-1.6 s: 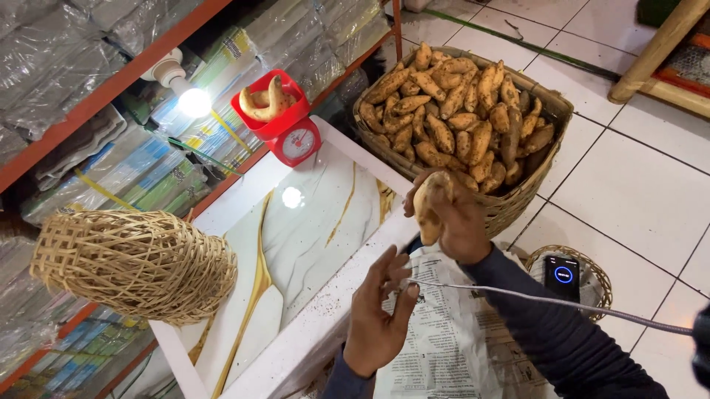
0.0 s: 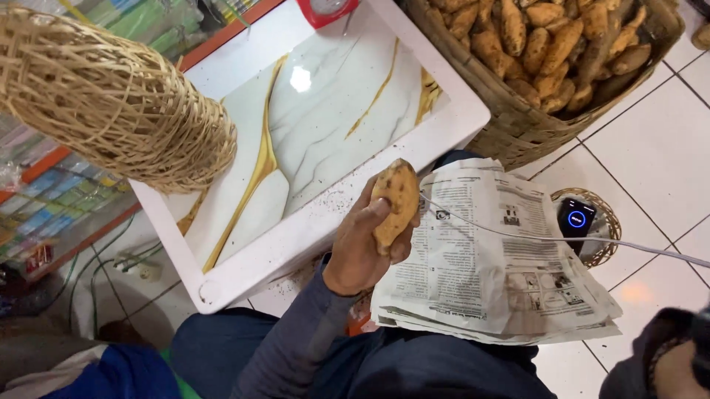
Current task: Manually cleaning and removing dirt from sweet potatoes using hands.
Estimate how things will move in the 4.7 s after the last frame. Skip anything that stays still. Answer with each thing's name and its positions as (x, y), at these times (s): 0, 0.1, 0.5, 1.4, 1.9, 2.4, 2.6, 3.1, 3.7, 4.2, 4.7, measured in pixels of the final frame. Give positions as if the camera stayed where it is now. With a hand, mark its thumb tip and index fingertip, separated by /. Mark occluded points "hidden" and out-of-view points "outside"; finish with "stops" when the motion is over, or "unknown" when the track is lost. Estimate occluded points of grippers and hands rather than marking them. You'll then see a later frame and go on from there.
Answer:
plump tan sweet potato: (395, 203) (388, 204) (398, 237) (426, 229) (399, 225) (398, 225) (394, 217) (380, 211) (370, 212) (361, 199) (363, 199)
left hand: (383, 203)/(406, 171) (383, 214)/(394, 171) (388, 232)/(413, 212) (414, 227)/(442, 222) (384, 219)/(409, 201) (378, 219)/(403, 191) (375, 223)/(399, 201) (391, 230)/(378, 184) (337, 202)/(370, 178) (362, 216)/(364, 175) (362, 217)/(361, 174)

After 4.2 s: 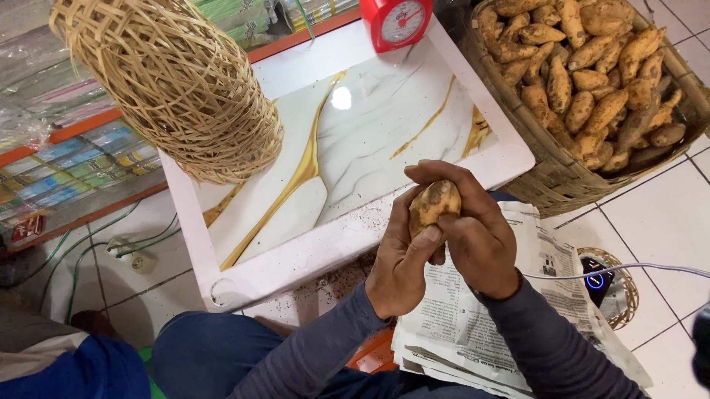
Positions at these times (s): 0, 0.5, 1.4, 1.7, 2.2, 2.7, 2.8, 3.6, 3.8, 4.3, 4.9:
left hand: (429, 226)/(431, 187) (430, 228)/(429, 185) (441, 232)/(444, 186) (418, 222)/(434, 193) (402, 204)/(428, 187) (414, 214)/(430, 186) (404, 208)/(432, 195) (420, 222)/(439, 208) (418, 231)/(433, 199) (416, 221)/(435, 200) (416, 225)/(433, 200)
right hand: (445, 226)/(426, 160) (447, 213)/(435, 178) (465, 178)/(433, 186) (468, 178)/(426, 182) (418, 204)/(425, 193) (443, 180)/(420, 192) (448, 170)/(420, 192) (471, 162)/(428, 171) (462, 168)/(423, 178) stops

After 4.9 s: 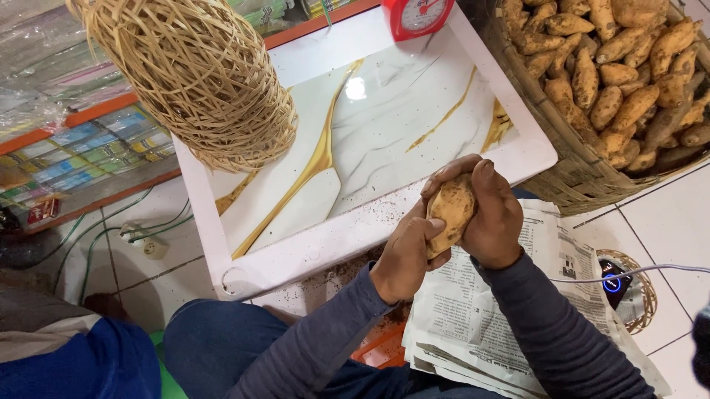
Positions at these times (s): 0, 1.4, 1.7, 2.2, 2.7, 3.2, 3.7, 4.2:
left hand: (433, 222)/(451, 197) (427, 203)/(448, 195) (429, 203)/(453, 190) (428, 206)/(454, 192) (427, 197)/(458, 189) (442, 216)/(446, 165) (434, 220)/(444, 175) (433, 227)/(451, 178)
right hand: (491, 162)/(445, 176) (452, 224)/(441, 144) (454, 228)/(444, 143) (466, 198)/(445, 148) (476, 165)/(433, 160) (474, 152)/(434, 161) (471, 160)/(434, 166) (463, 167)/(434, 170)

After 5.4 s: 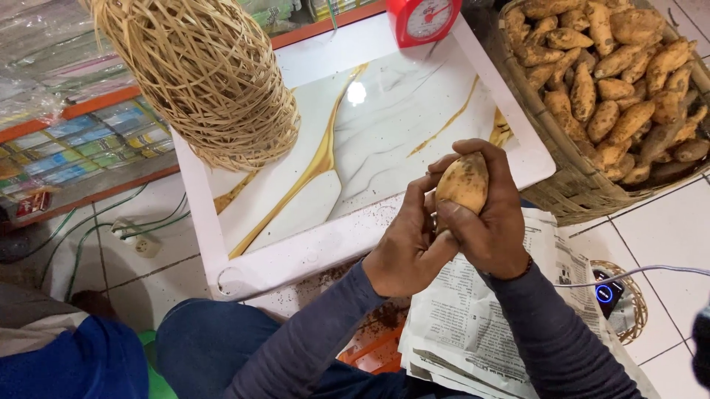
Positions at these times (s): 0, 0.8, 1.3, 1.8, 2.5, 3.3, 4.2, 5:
plump tan sweet potato: (463, 187) (456, 207) (449, 197) (448, 198) (449, 204) (440, 207) (455, 210) (451, 199)
left hand: (449, 234)/(448, 176) (439, 229)/(449, 185) (437, 225)/(450, 173) (438, 232)/(445, 181) (441, 228)/(444, 177) (450, 215)/(462, 180) (437, 229)/(445, 185) (459, 221)/(456, 178)
right hand: (444, 201)/(460, 143) (483, 177)/(453, 174) (465, 214)/(439, 157) (471, 218)/(438, 163) (466, 218)/(434, 172) (472, 178)/(426, 192) (490, 152)/(451, 177) (462, 174)/(445, 156)

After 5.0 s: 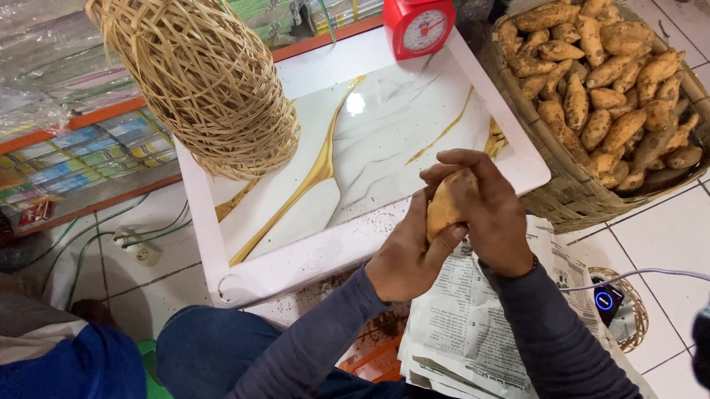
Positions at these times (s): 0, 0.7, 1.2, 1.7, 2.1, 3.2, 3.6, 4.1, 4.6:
left hand: (455, 225)/(452, 183) (453, 232)/(438, 198) (447, 228)/(431, 192) (446, 228)/(433, 189) (448, 228)/(435, 190) (450, 230)/(436, 190) (452, 235)/(443, 195) (448, 233)/(441, 191) (448, 225)/(450, 194)
right hand: (457, 179)/(441, 163) (451, 185)/(433, 167) (467, 163)/(434, 172) (470, 192)/(442, 180) (463, 209)/(444, 184) (459, 186)/(438, 179) (467, 182)/(436, 168) (457, 191)/(432, 170) (465, 178)/(432, 170)

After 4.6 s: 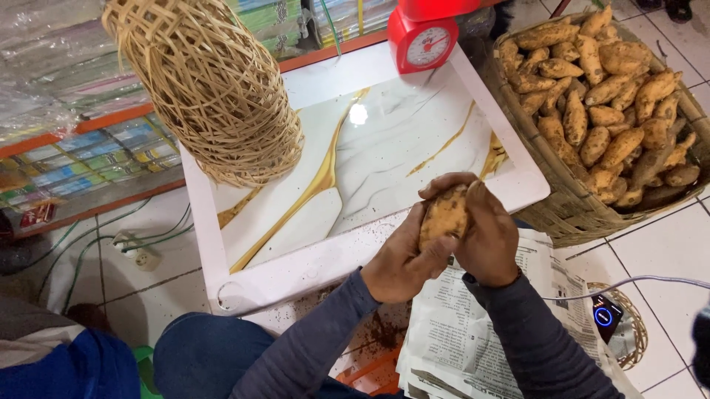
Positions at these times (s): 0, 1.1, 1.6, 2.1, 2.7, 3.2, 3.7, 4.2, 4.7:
plump tan sweet potato: (445, 217) outside hidden hidden outside stops
tapered orange sweet potato: hidden hidden hidden hidden (588, 163) (588, 163) (577, 152) (572, 150) (593, 122)
left hand: (450, 237)/(452, 207) (419, 282)/(411, 247) (424, 284)/(414, 247) (425, 285)/(415, 248) (410, 276)/(415, 250) (417, 284)/(414, 248) (420, 278)/(416, 248) stops
right hand: (468, 192)/(435, 183) outside unknown

